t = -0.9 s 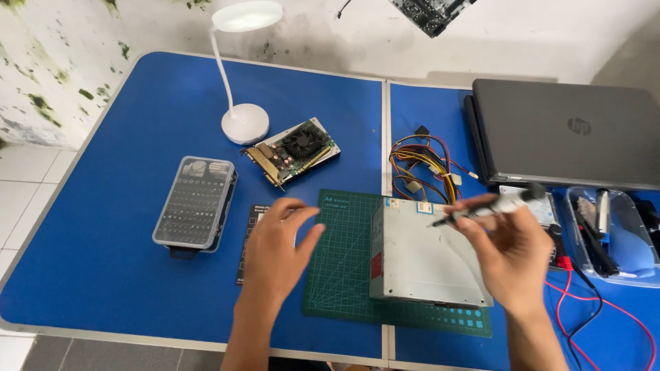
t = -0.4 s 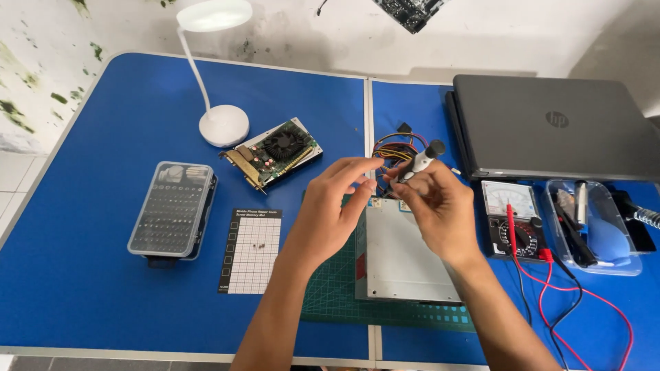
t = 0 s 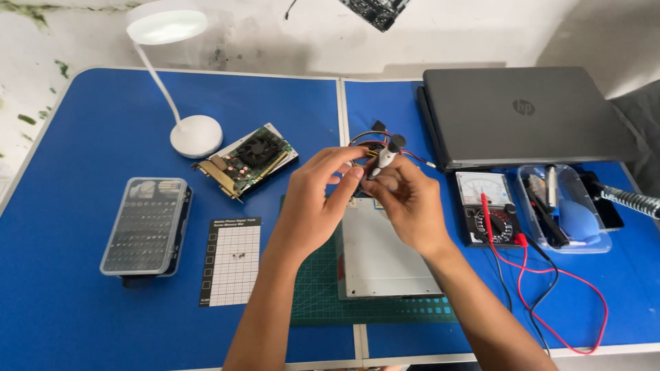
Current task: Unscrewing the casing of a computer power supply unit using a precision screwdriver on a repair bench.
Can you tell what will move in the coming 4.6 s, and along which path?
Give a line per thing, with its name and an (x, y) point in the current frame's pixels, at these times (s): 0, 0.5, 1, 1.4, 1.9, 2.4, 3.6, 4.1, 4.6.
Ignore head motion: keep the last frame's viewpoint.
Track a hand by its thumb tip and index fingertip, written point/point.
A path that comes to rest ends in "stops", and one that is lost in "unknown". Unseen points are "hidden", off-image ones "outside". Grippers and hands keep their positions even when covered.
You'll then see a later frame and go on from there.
left hand: (359, 168)/(368, 151) (376, 164)/(385, 152) (381, 167)/(384, 154) (388, 168)/(395, 152) (375, 167)/(383, 144) (373, 169)/(383, 149) (374, 169)/(384, 147) (380, 175)/(382, 152) (374, 173)/(381, 153)

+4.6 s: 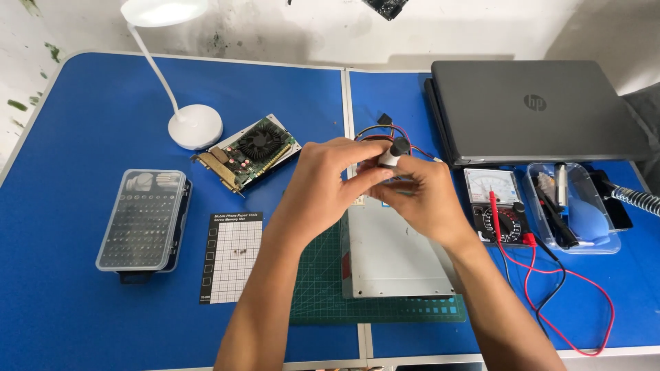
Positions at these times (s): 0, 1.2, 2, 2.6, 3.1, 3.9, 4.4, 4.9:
white precision screwdriver with black cap: (388, 161) (393, 160) (383, 153) (399, 155) (389, 157) (391, 158) (375, 152) (389, 155)
left hand: (387, 171)/(396, 151) (398, 171)/(397, 148) (394, 164)/(386, 146) (389, 168)/(405, 139) (386, 171)/(392, 148) (394, 170)/(392, 148) (390, 162)/(382, 142) (390, 165)/(387, 146)
right hand: (368, 189)/(370, 170) (374, 187)/(375, 178) (363, 184)/(368, 167) (372, 185)/(368, 173) (359, 181)/(355, 176) stops

